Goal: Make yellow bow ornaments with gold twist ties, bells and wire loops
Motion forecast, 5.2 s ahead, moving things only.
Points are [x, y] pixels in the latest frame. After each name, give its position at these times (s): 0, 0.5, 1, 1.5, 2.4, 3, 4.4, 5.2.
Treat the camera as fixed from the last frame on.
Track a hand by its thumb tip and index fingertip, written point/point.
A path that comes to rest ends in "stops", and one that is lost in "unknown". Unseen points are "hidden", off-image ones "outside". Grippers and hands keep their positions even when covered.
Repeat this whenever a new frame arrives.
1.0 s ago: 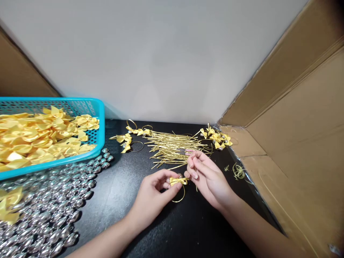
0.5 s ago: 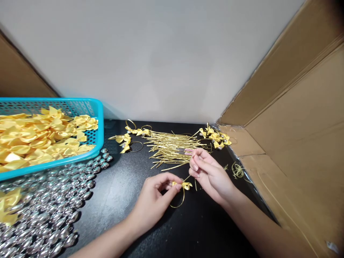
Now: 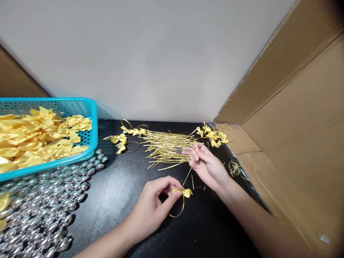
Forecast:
yellow bow with bell and wire loop: [183, 193] [181, 188] [181, 188] [180, 188] [180, 188] [178, 192] [176, 193] [175, 192]
pink thread snips: [183, 150] [183, 150] [183, 150] [183, 150] [183, 150] [183, 150] [184, 151] [194, 201]
left hand: [180, 192]/[182, 195] [181, 189]/[180, 185] [180, 191]/[182, 189] [181, 190]/[182, 189] [179, 188]/[181, 191] [178, 192]/[178, 197] stops
right hand: [193, 150]/[195, 152] [195, 149]/[197, 150] [196, 149]/[198, 150] [199, 147]/[201, 148] [199, 157]/[201, 161] [201, 147]/[203, 148] [185, 154]/[186, 153] [192, 193]/[191, 215]

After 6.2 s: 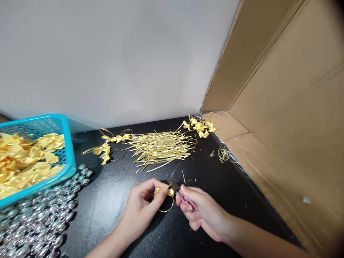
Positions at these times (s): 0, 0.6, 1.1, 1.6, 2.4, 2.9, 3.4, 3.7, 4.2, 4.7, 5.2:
yellow bow with bell and wire loop: [166, 192] [167, 192] [162, 188] [150, 181] [152, 182] [163, 198] [165, 196] [166, 192] [165, 190] [169, 192] [164, 189]
pink thread snips: [182, 195] [183, 194] [190, 179] [181, 185] [178, 195] stops
gold twist tie: [174, 173] [174, 172] [173, 173] [169, 181] [168, 180] hidden hidden hidden hidden hidden hidden
left hand: [168, 190]/[170, 197] [169, 191]/[169, 199] [164, 185]/[162, 192] [147, 175]/[147, 181] [151, 177]/[152, 182] [166, 193]/[167, 202] [167, 193]/[168, 200] [168, 194]/[171, 192] [166, 189]/[168, 192] [169, 194]/[171, 196] [165, 185]/[165, 191]
right hand: [178, 184]/[178, 203] [179, 184]/[179, 200] [190, 171]/[185, 186] [183, 188]/[177, 181] [172, 173]/[177, 174] [165, 189]/[166, 195] [168, 186]/[171, 191] [170, 180]/[172, 187] [169, 183]/[171, 189] [170, 177]/[172, 183] [169, 180]/[171, 185]

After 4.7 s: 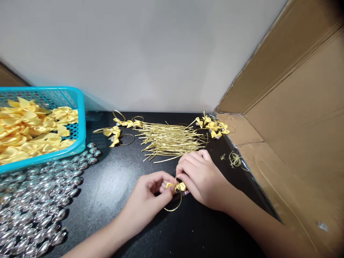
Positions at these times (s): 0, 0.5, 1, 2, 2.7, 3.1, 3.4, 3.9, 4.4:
left hand: [176, 190]/[178, 192] [174, 179]/[172, 185] [177, 182]/[179, 179] [174, 180]/[175, 184] [176, 181]/[176, 187] [176, 181]/[176, 186] [176, 180]/[176, 188] stops
right hand: [180, 172]/[181, 179] [178, 175]/[180, 180] [180, 174]/[180, 179] [181, 178]/[179, 184] [177, 179]/[179, 183] [179, 182]/[178, 189] [178, 175]/[179, 179] [174, 181]/[173, 183] [176, 182]/[181, 186]

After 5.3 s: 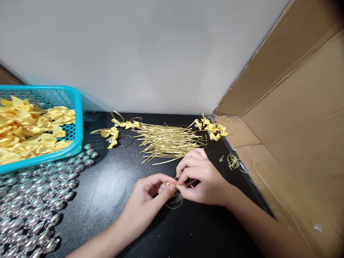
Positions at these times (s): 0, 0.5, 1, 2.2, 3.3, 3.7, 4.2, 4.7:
yellow bow with bell and wire loop: [173, 187] [171, 183] [171, 183] [168, 181] [168, 179] [168, 180] [167, 183] [167, 184]
left hand: [176, 187]/[179, 189] [173, 182]/[176, 184] [173, 183]/[174, 181] [166, 182]/[161, 187] [165, 185]/[164, 187] [165, 182]/[167, 184] [165, 183]/[171, 183] [165, 184]/[169, 185]
right hand: [178, 181]/[184, 188] [178, 181]/[181, 186] [177, 180]/[180, 186] [175, 179]/[176, 186] [174, 179]/[174, 184] [172, 181]/[173, 185] stops

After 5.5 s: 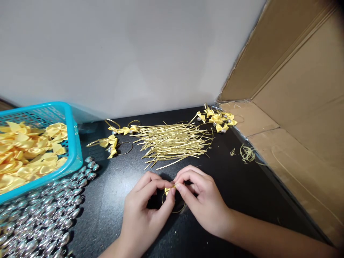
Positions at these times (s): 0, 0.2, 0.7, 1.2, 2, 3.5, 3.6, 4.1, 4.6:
yellow bow with bell and wire loop: [170, 190] [171, 188] [176, 188] [174, 186] [175, 186] [173, 182] stops
right hand: [179, 185]/[177, 192] [179, 184]/[177, 191] [179, 184]/[178, 191] [186, 180]/[182, 182] [179, 184]/[179, 193] [181, 183]/[176, 188] [179, 187]/[175, 188] [180, 186]/[178, 194] [179, 185]/[179, 191]

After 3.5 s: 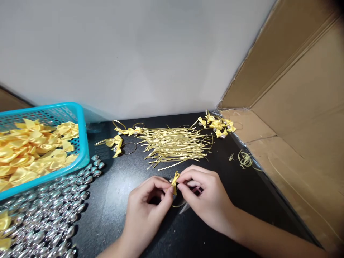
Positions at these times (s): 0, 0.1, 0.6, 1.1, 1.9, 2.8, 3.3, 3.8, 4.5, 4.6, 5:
left hand: [172, 190]/[174, 196] [173, 190]/[174, 195] [173, 190]/[175, 195] [172, 190]/[175, 190] [175, 193]/[178, 183] [171, 185]/[171, 181] [175, 189]/[175, 186] [172, 190]/[173, 191] [176, 191]/[175, 190] stops
right hand: [182, 184]/[177, 188] [180, 187]/[176, 188] [180, 186]/[179, 194] [180, 186]/[179, 191] [178, 188]/[178, 192] [174, 192]/[173, 191] [179, 184]/[175, 188] [170, 193]/[177, 186] [175, 181]/[175, 186] [175, 182]/[175, 184] [175, 184]/[175, 189]

